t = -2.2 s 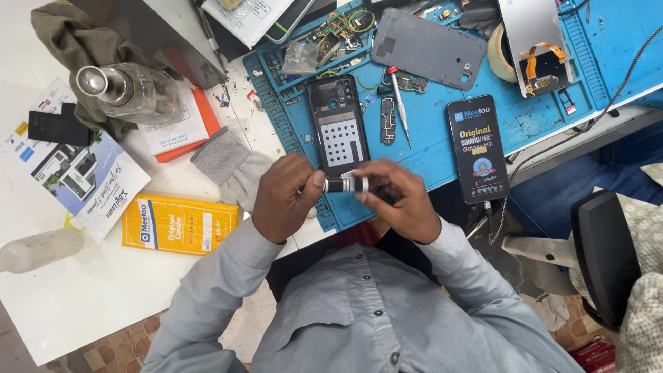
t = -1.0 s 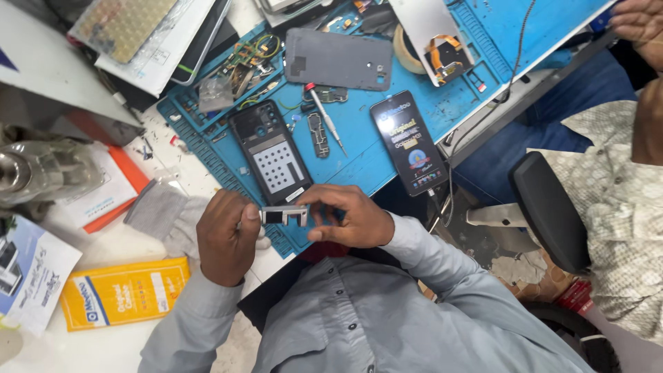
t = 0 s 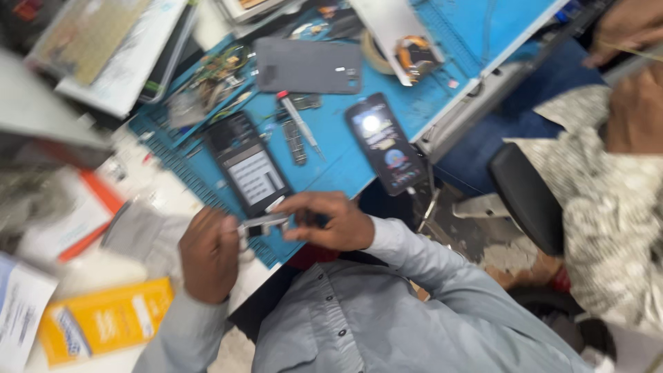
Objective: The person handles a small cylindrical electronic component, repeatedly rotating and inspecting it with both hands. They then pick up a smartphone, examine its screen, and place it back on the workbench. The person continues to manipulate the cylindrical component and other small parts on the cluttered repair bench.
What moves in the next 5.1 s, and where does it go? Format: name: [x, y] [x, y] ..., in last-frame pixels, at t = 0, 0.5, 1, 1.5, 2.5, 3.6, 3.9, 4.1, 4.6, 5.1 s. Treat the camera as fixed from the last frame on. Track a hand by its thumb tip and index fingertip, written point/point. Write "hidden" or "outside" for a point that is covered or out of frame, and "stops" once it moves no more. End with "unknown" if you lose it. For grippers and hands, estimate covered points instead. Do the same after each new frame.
small silver and black screw clamp: [262, 224] [243, 230] [244, 230] [247, 231] [266, 235] [266, 225] stops
left hand: [232, 217]/[232, 234] [210, 224]/[214, 243] [211, 222]/[217, 239] [218, 221]/[222, 238] [243, 222]/[235, 241] [240, 218]/[238, 231] [243, 218]/[239, 229] stops
right hand: [290, 239]/[277, 209] [278, 244]/[263, 216] [281, 240]/[266, 217] [280, 244]/[268, 221] [291, 230]/[285, 203] [288, 239]/[279, 211] [291, 239]/[284, 210] [289, 239]/[287, 212] [287, 240]/[276, 210] [287, 236]/[283, 208]

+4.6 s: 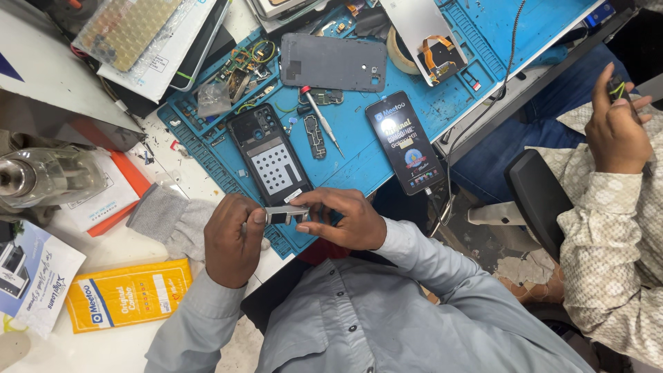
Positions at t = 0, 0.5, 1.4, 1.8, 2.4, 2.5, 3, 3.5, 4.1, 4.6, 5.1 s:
small silver and black screw clamp: [285, 213] [285, 212] [288, 218] [283, 218] [283, 207] [285, 207] [288, 211] [270, 211] [307, 226] [280, 298] [230, 326]
left hand: [263, 207]/[257, 217] [264, 207]/[258, 220] [269, 209]/[262, 218] [264, 207]/[257, 220] [260, 205]/[257, 212] [260, 205]/[257, 213] [266, 207]/[260, 215] [239, 204]/[244, 213] [285, 229]/[279, 217] [287, 309]/[263, 299] [231, 332]/[212, 334]
right hand: [302, 231]/[293, 201] [302, 228]/[300, 201] [306, 222]/[301, 213] [305, 232]/[302, 207] [300, 224]/[296, 197] [305, 223]/[297, 193] [303, 222]/[299, 202] [294, 239]/[291, 200] [347, 236]/[340, 210] [322, 282]/[314, 259] [305, 331]/[298, 311]

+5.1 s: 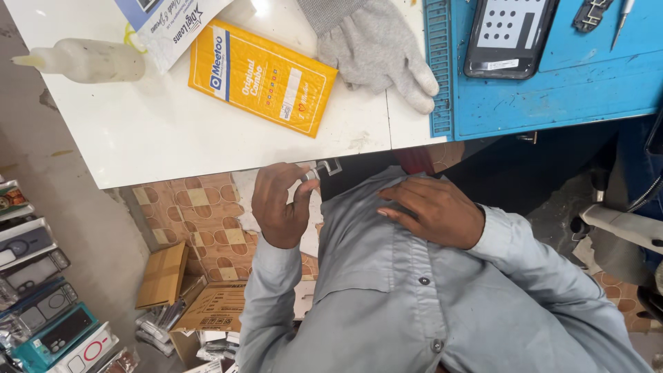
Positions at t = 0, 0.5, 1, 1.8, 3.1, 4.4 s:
small silver and black screw clamp: [321, 170] [328, 177] [334, 201] [317, 175] [333, 176] [353, 163]
left hand: [319, 175]/[303, 167] [324, 186]/[308, 176] [320, 206]/[312, 190] [305, 185]/[294, 179] [330, 186]/[317, 175] [356, 170]/[354, 155]
right hand: [383, 217]/[385, 195] [361, 179]/[342, 181] [356, 207]/[350, 209] [336, 167]/[327, 174] [355, 167]/[344, 173] [370, 184]/[365, 155]

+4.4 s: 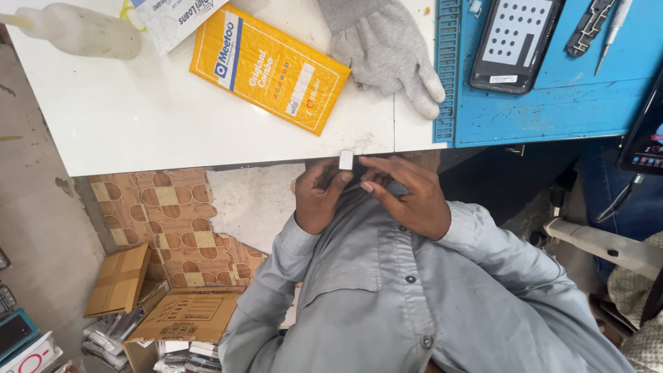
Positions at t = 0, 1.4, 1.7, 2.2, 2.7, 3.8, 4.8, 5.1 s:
small silver and black screw clamp: [345, 166] [355, 183] [382, 184] [432, 164] [442, 173] [449, 160] [475, 138] [480, 139]
left hand: [348, 173]/[347, 158] [342, 186]/[364, 193] [367, 186]/[386, 201] [413, 171]/[432, 180] [417, 179]/[419, 207] [420, 173]/[411, 183] unknown
right hand: [366, 186]/[363, 157] [382, 195]/[388, 160] [407, 192]/[424, 168] [432, 194]/[446, 155] [442, 220]/[446, 158] [451, 199]/[458, 136] [456, 165]/[470, 124] [457, 169]/[472, 148]

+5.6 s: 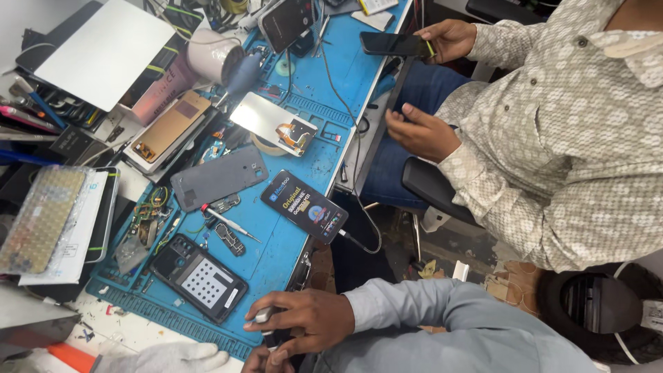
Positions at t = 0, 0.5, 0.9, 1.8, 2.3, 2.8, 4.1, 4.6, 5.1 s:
small silver and black screw clamp: [267, 326] [278, 328] [283, 329] [283, 323] [284, 328] [287, 327] [288, 321] stops
left hand: [279, 343]/[280, 344] [281, 353]/[274, 346] [278, 351]/[283, 352] [291, 343]/[275, 340] [291, 349]/[281, 346] [294, 351]/[279, 346] [298, 348]/[279, 342] stops
right hand: [282, 360]/[253, 328] [298, 365]/[260, 313] [291, 330]/[267, 317] [288, 333]/[267, 309] [303, 367]/[265, 310] [312, 360]/[270, 311] stops

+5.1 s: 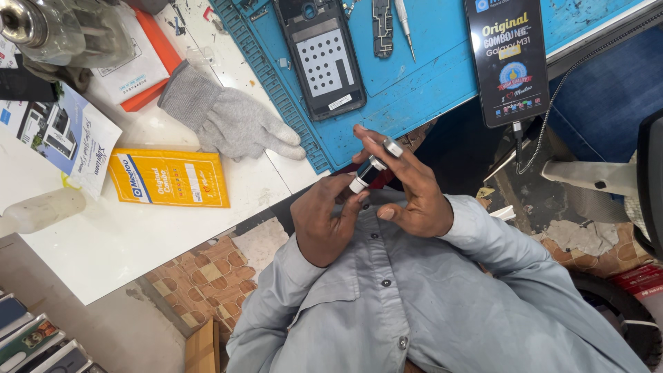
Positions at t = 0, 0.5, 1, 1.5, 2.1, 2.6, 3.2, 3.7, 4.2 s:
small silver and black screw clamp: [374, 166] [373, 166] [375, 163] [376, 164] [366, 164] [349, 159] [327, 143] [348, 143] [369, 143]
left hand: [367, 193]/[351, 173] [369, 194]/[355, 176] [365, 192]/[356, 175] [370, 193]/[354, 173] [361, 186]/[350, 167] [332, 179]/[332, 164] [316, 153]/[314, 142] [331, 167]/[321, 149] [353, 162]/[349, 141]
right hand: [382, 219]/[366, 140] [382, 222]/[366, 140] [380, 219]/[369, 137] [380, 220]/[368, 138] [374, 213]/[362, 134] [357, 207]/[353, 137] [351, 188]/[352, 121] [358, 184]/[364, 116] [367, 175]/[375, 119]

